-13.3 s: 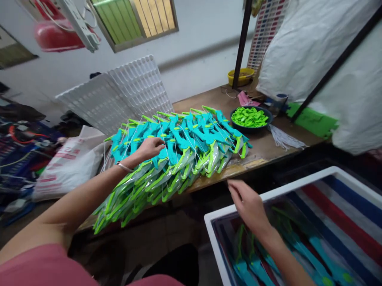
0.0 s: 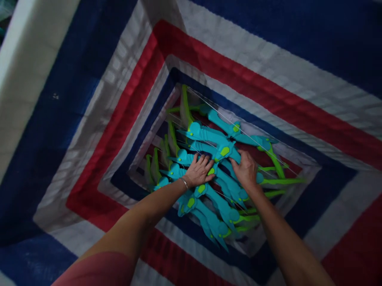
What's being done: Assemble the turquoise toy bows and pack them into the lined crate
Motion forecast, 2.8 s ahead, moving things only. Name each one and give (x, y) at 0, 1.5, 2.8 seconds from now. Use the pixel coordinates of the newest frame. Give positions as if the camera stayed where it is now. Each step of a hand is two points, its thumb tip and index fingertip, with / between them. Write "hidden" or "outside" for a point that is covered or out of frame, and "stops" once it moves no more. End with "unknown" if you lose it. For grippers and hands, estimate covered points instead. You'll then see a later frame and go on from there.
left hand: (215, 175)/(214, 161) (214, 176)/(211, 164) (207, 167)/(212, 155)
right hand: (231, 156)/(235, 151) (224, 164)/(228, 157) (230, 162)/(231, 159)

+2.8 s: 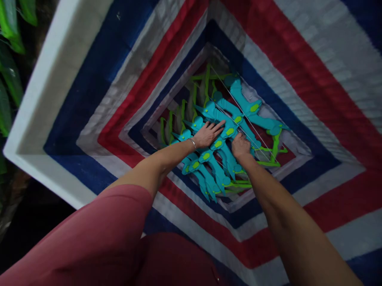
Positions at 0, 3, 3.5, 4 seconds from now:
turquoise toy bow: hidden hidden (264, 182) (259, 120)
right hand: (237, 139)/(238, 136) (230, 135)/(235, 133) unknown

